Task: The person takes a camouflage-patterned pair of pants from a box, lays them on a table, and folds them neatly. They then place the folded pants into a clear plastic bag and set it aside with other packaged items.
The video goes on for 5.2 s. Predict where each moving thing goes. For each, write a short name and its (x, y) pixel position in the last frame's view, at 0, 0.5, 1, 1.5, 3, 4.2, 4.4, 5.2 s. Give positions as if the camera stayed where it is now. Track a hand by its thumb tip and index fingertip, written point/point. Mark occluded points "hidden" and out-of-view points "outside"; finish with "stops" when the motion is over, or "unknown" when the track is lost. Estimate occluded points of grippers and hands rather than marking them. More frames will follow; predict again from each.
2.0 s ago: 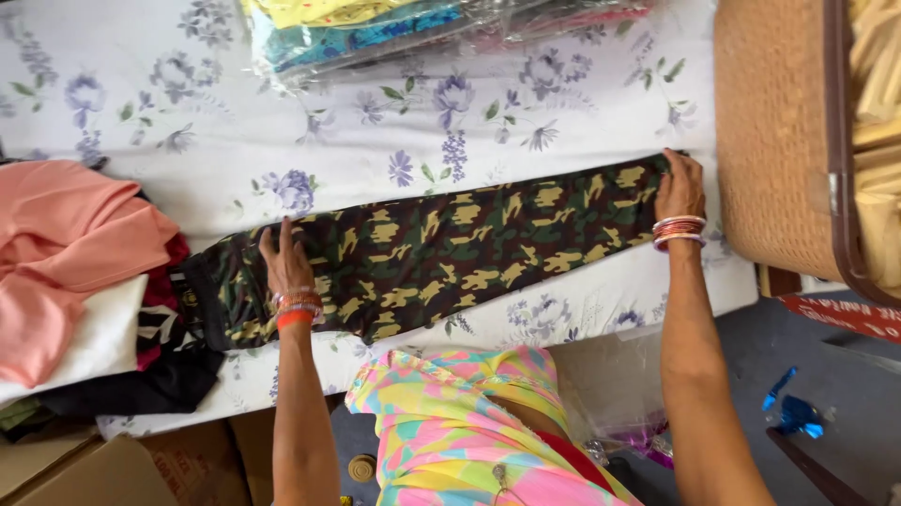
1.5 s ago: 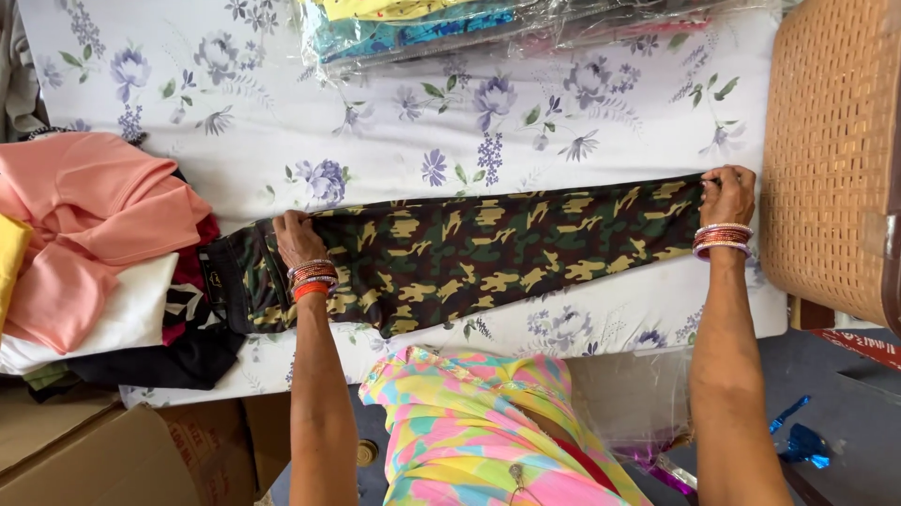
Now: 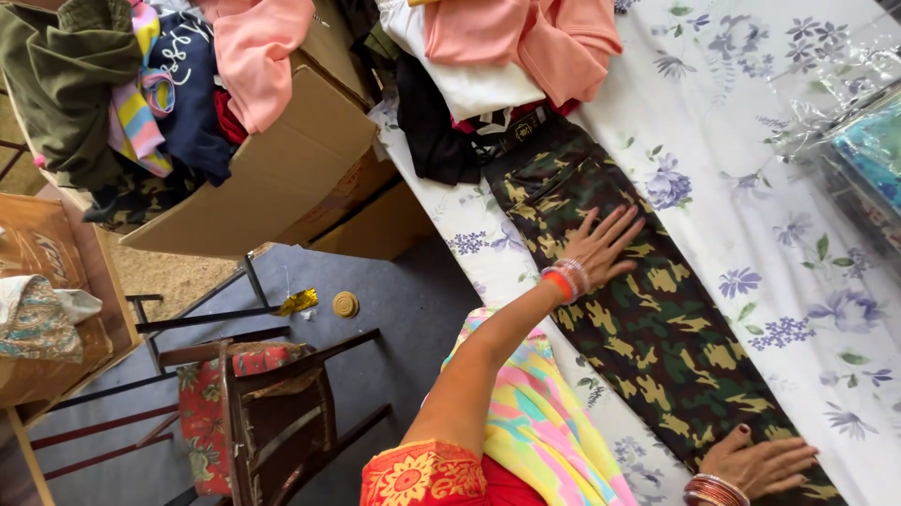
camouflage pants with tag: (650, 309) (635, 325) (627, 328) (621, 338) (850, 339) (664, 380) (656, 376) (656, 379)
left hand: (638, 252)/(639, 206) (589, 225)/(586, 181) (580, 184)/(602, 156) (579, 154)/(591, 141) (681, 57)/(695, 58) (522, 206)/(541, 204) (587, 309)/(611, 300) (649, 242)/(670, 224)

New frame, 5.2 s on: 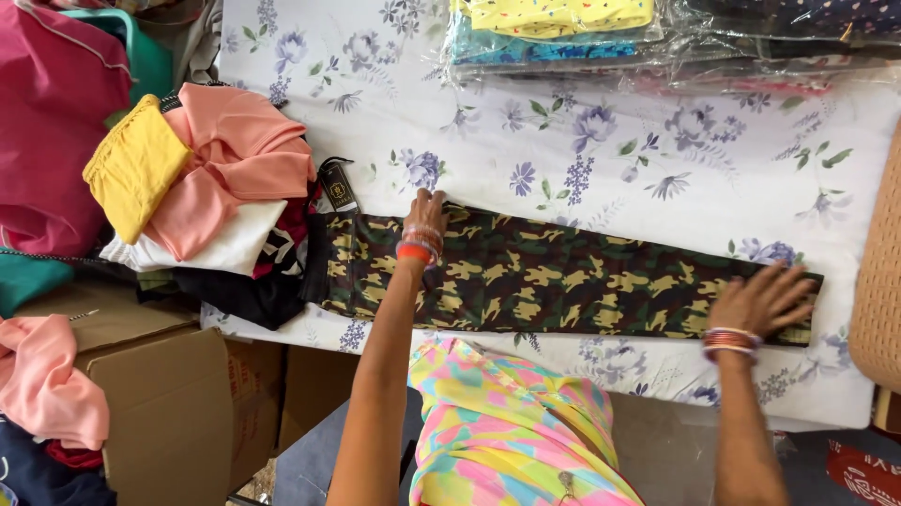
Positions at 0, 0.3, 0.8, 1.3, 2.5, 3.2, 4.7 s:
camouflage pants with tag: (549, 278) (564, 277) (569, 282) (573, 287) (566, 283) (555, 278) (465, 267)
left hand: (444, 211)/(439, 189) (449, 213)/(444, 203) (461, 219)/(460, 201) (463, 254)/(466, 237) (512, 263)/(499, 224) (511, 260)/(499, 219) (466, 214)/(482, 218)
right hand: (726, 276)/(775, 257) (518, 302)/(517, 266) (483, 324)/(473, 290) (481, 291)/(483, 255) (503, 278)/(504, 240) (778, 299)/(822, 304) (492, 266)/(519, 244)

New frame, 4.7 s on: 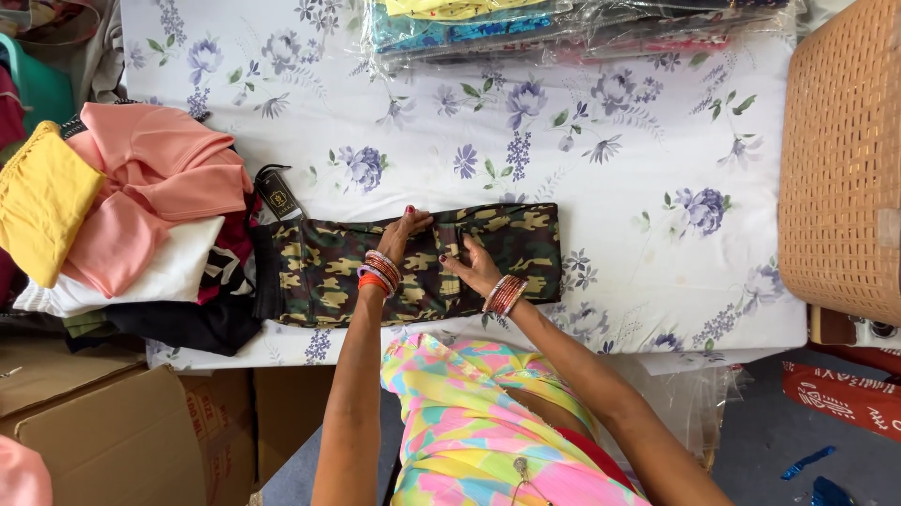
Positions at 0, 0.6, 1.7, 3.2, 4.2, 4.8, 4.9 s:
camouflage pants with tag: (415, 264) (413, 266) (411, 271) (430, 272) (422, 281) (428, 279) (432, 279)
left hand: (408, 210)/(426, 213) (422, 241)/(425, 215) (410, 248)/(390, 222) (531, 334)/(529, 290) (401, 301)/(401, 294) (374, 267)/(358, 247) (369, 270)/(360, 247)
right hand: (442, 260)/(466, 234) (485, 256)/(499, 213) (536, 244)/(577, 217) (450, 249)/(455, 224) (451, 290)/(448, 259) (464, 289)/(472, 245) (463, 290)/(470, 246)

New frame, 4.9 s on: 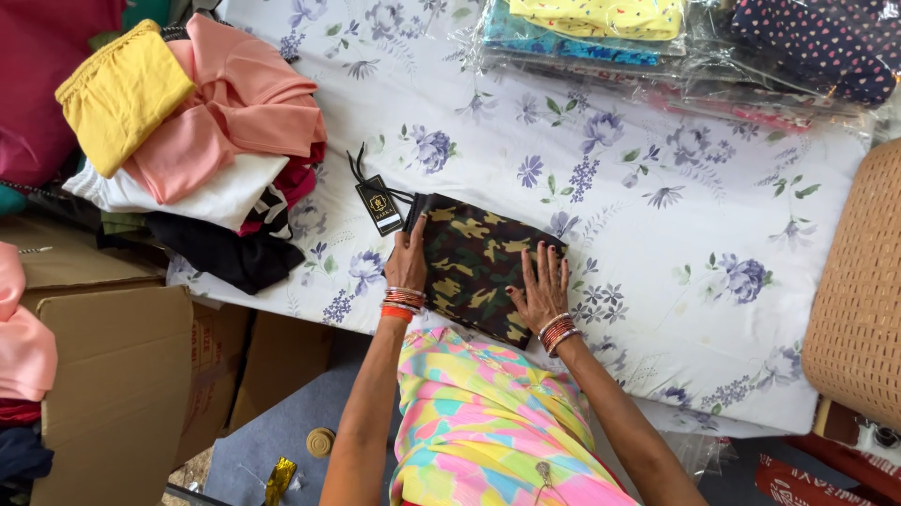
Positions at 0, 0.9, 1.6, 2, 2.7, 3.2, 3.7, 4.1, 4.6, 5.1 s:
camouflage pants with tag: (479, 267) (479, 269) (519, 266) (541, 263) (548, 260) (561, 263) (552, 268) (549, 270) (557, 277) (560, 271)
bagged purple dotted garment: (816, 45) (816, 45) (816, 45) (816, 45) (816, 45) (816, 45) (816, 45) (816, 45) (816, 45) outside
left hand: (419, 241)/(419, 216) (453, 241)/(442, 210) (470, 267)/(453, 232) (428, 240)/(385, 216) (465, 217)/(470, 216) (528, 234)/(528, 199) (546, 283)/(552, 247) (536, 279)/(543, 245) (554, 278)/(557, 239) (660, 270)/(669, 217)
right hand: (506, 286)/(525, 246) (513, 269)/(536, 235) (567, 275)/(587, 234) (586, 287)/(607, 259) (563, 291)/(569, 265) (573, 289)/(582, 263) (597, 255)/(619, 224) (748, 334)/(773, 341) (812, 299)/(809, 307) (810, 286)/(813, 269)

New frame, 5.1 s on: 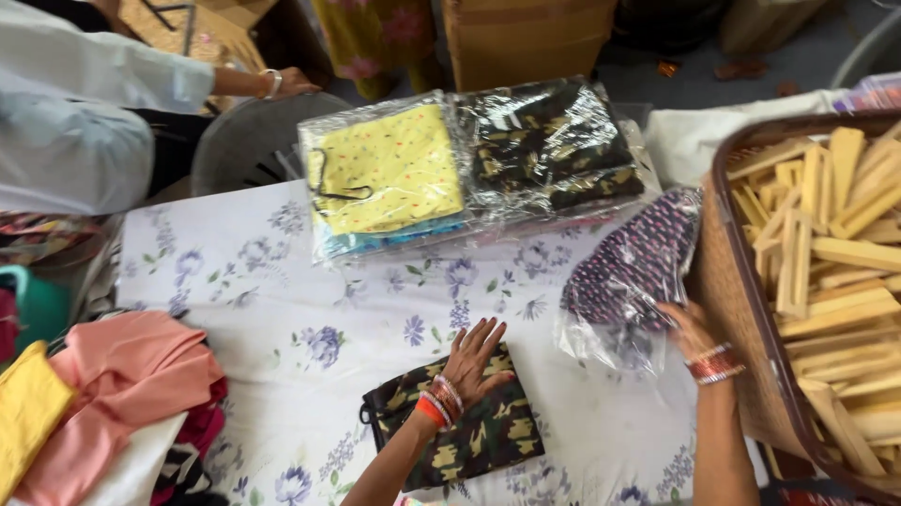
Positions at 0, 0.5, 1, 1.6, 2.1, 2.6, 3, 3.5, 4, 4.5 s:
bagged purple dotted garment: (633, 267) (565, 267) (533, 248) (565, 275) (574, 133) (562, 124) (557, 128) (562, 137) (552, 145) (554, 152)
bagged yellow patterned garment: (383, 169) (383, 169) (383, 169) (383, 169) (383, 169) (383, 169) (376, 183) (363, 174) (387, 182) (385, 189)
left hand: (511, 375)/(501, 322) (436, 313)/(475, 306) (483, 305)/(477, 302) (483, 333)/(491, 324) (486, 141)/(485, 135) (453, 172)/(440, 153) (449, 210)/(449, 167) (399, 184)/(367, 142) (469, 195)/(451, 161) (484, 210)/(461, 178)
right hand: (665, 320)/(660, 303) (502, 271)/(500, 274) (588, 239)/(629, 217) (617, 289)/(639, 273) (651, 131)/(656, 138) (522, 185)/(532, 139) (499, 183)/(494, 176) (507, 190)/(502, 182) (488, 225)/(474, 210) (512, 210)/(517, 173)

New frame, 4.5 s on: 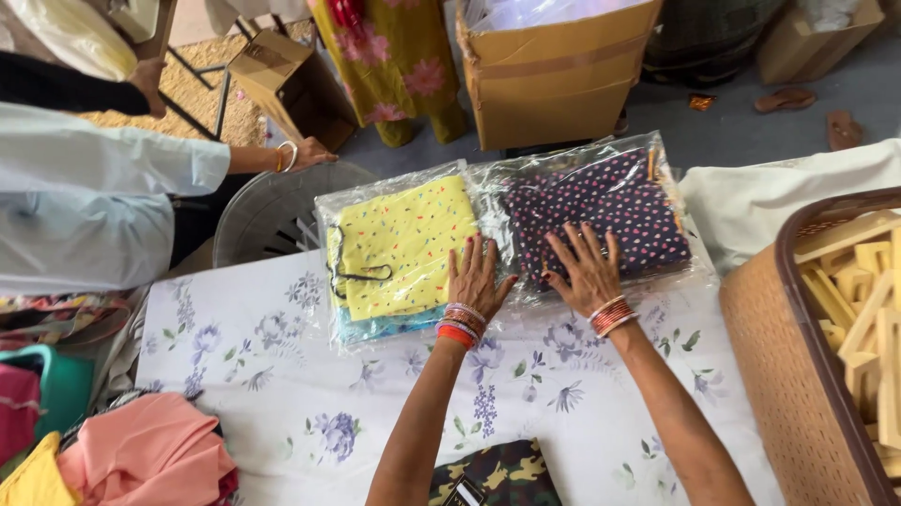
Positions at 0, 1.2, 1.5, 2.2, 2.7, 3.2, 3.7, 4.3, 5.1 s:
bagged purple dotted garment: (594, 218) (567, 286) stops
left hand: (515, 275)/(488, 238) outside outside outside outside outside outside outside outside
right hand: (546, 276)/(551, 233) outside/(576, 505) outside outside outside outside outside outside outside

